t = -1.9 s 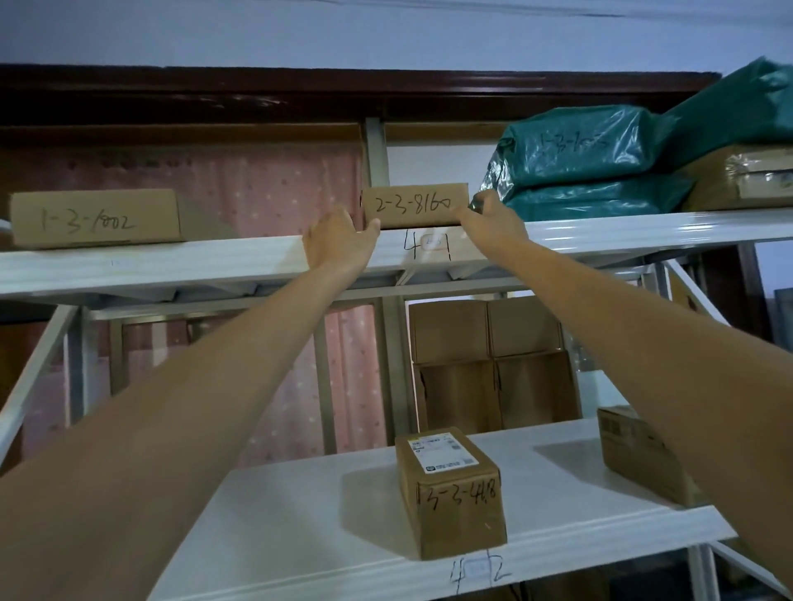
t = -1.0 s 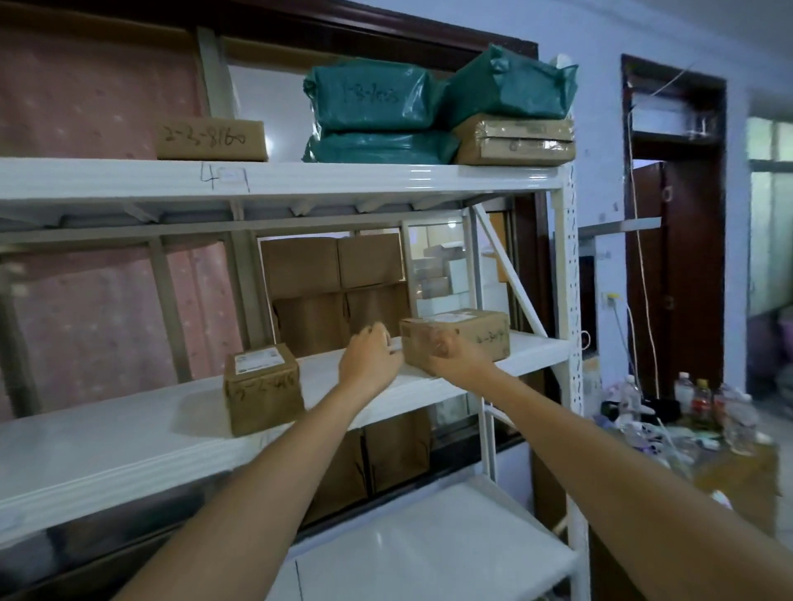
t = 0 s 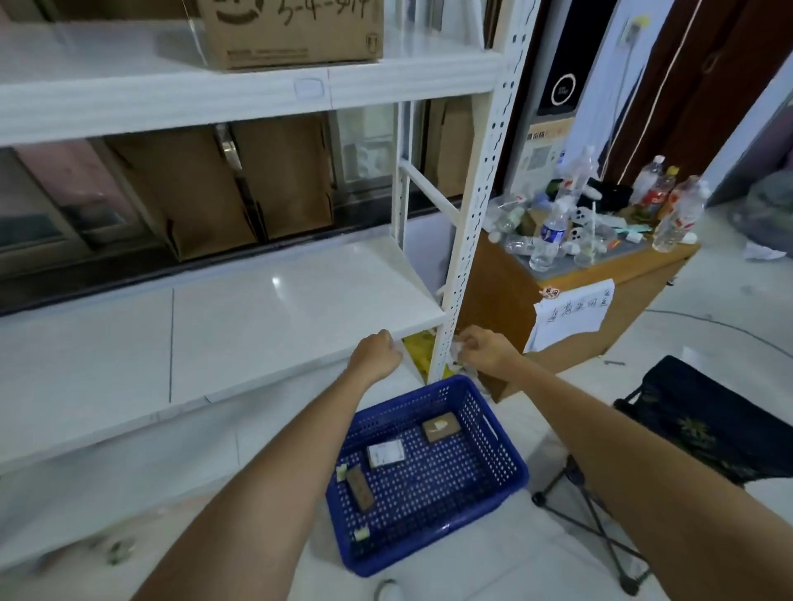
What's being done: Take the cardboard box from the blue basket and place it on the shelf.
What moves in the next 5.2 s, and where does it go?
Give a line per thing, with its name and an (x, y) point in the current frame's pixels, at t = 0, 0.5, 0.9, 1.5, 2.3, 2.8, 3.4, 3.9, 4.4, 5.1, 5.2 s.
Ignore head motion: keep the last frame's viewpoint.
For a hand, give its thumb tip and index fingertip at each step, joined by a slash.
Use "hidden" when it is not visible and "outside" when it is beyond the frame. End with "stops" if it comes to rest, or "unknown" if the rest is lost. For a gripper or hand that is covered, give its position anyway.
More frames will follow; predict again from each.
small cardboard box marked 4-2-2009: (385, 454) (385, 454) (385, 454) (388, 454) (397, 437) (411, 363) (309, 296) outside outside outside outside
left hand: (394, 352)/(392, 352) (380, 394)/(380, 391) (393, 436)/(389, 445) (375, 458)/(366, 454) (373, 434)/(375, 441) (391, 363)/(389, 373) (269, 300)/(276, 310) outside outside outside outside
right hand: (456, 356)/(458, 343) (450, 374)/(450, 367) (442, 420)/(444, 419) (403, 457)/(402, 445) (412, 422)/(415, 419) (437, 344)/(439, 338) (354, 266)/(354, 261) outside/(12, 413) outside outside outside

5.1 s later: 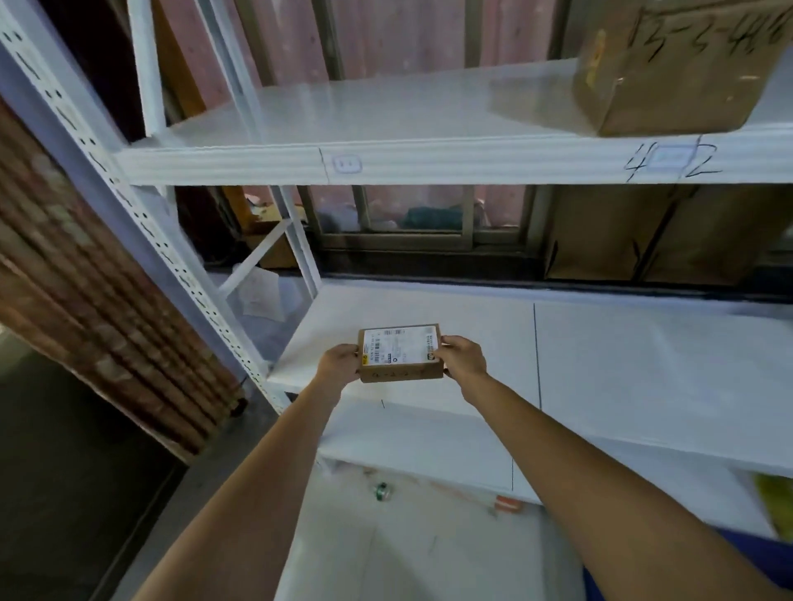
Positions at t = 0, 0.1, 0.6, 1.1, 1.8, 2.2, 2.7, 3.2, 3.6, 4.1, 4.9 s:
small cardboard box marked 4-2-2009: (400, 352) (400, 353) (386, 377) stops
left hand: (359, 366)/(364, 357) (362, 364)/(367, 354) (353, 381)/(364, 376) (361, 384)/(362, 385) (451, 378)/(454, 364) (647, 509)/(645, 484) outside outside outside outside outside
right hand: (434, 354)/(436, 342) (432, 357)/(435, 347) (408, 391)/(407, 380) (415, 395)/(432, 383) (515, 431)/(532, 415) (757, 580)/(782, 559) outside outside outside outside outside

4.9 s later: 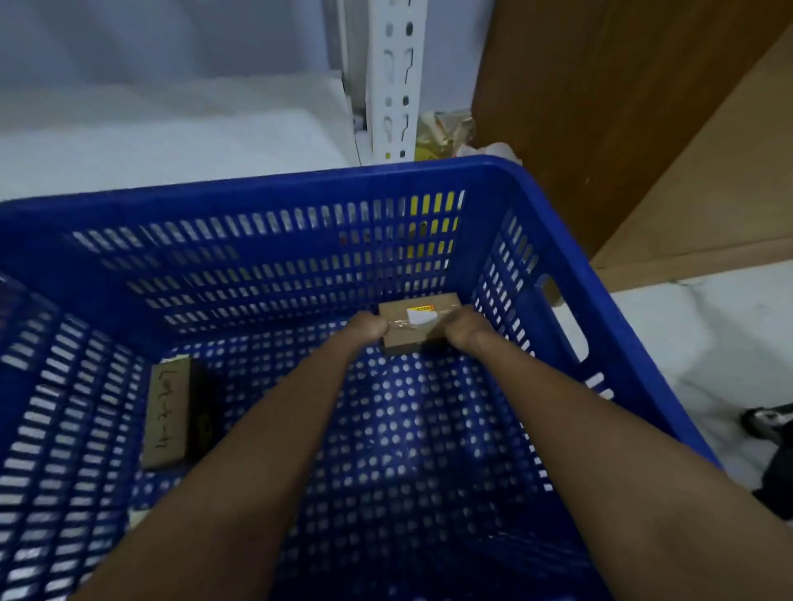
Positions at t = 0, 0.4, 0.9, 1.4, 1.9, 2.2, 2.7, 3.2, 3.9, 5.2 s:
small cardboard box marked 3-2-5187: (419, 322) (411, 334) (371, 38) hidden hidden hidden hidden hidden hidden hidden
left hand: (383, 328)/(380, 325) (363, 332)/(367, 340) outside unknown
right hand: (438, 331)/(454, 325) (436, 313)/(452, 315) outside unknown

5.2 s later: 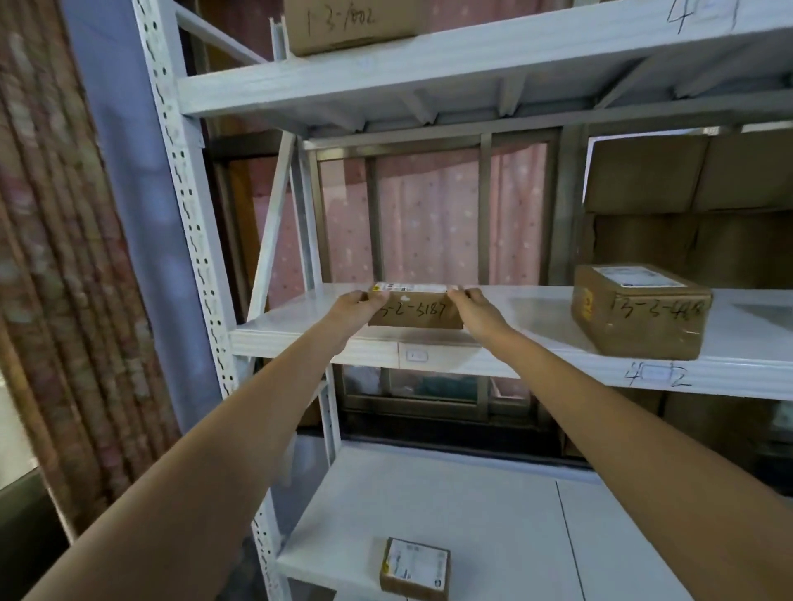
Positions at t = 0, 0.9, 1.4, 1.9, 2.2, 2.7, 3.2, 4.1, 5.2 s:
small cardboard box marked 3-2-5187: (415, 306) (413, 320) (414, 317) (398, 314) stops
left hand: (387, 290)/(382, 303) (381, 309)/(372, 317) (377, 317)/(368, 317) (467, 318)/(459, 303) (622, 467)/(606, 450) outside outside outside unknown
right hand: (449, 286)/(457, 293) (433, 302)/(441, 314) (448, 295)/(443, 308) (520, 347)/(520, 348) (773, 515)/(763, 509) outside outside outside outside

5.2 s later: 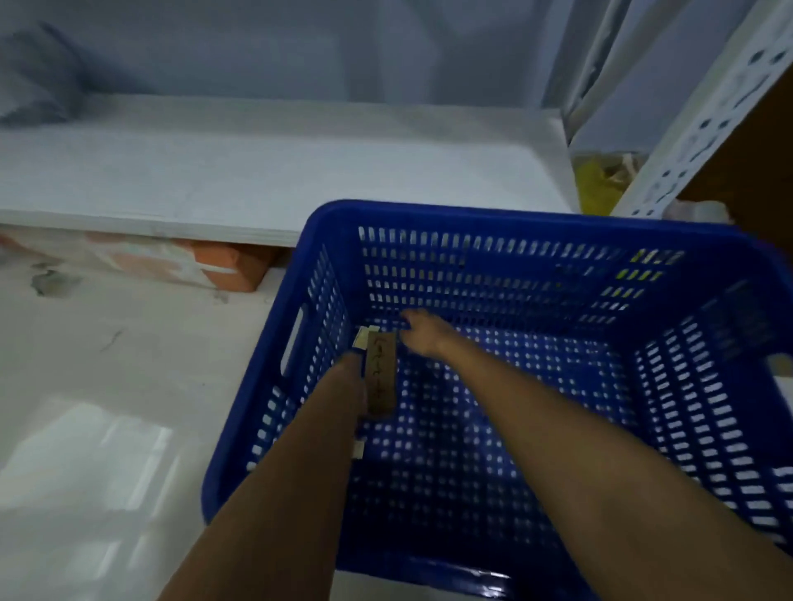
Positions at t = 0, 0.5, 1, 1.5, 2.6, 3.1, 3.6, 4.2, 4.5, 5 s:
small cardboard box marked 4-3-3007: (382, 373) (387, 353) (458, 128) hidden hidden hidden hidden outside outside outside
right hand: (398, 331)/(405, 309) (397, 325)/(402, 328) (536, 99)/(558, 125) unknown

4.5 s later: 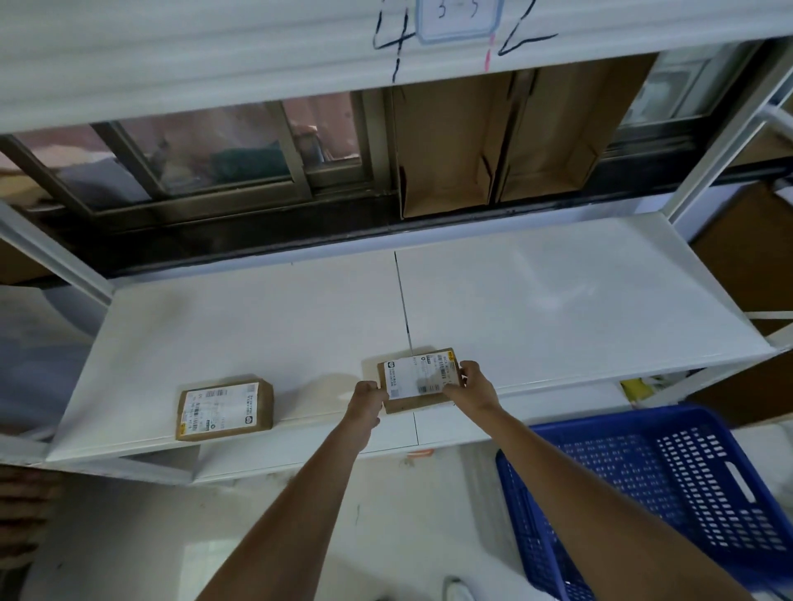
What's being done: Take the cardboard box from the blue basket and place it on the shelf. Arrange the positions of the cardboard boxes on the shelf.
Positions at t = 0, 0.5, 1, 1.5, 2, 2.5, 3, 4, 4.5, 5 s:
left hand: (385, 401)/(383, 393) (361, 380)/(358, 373) (281, 333)/(286, 320) outside unknown
right hand: (448, 389)/(460, 369) (465, 364)/(483, 336) (391, 308)/(414, 280) outside/(4, 394) unknown

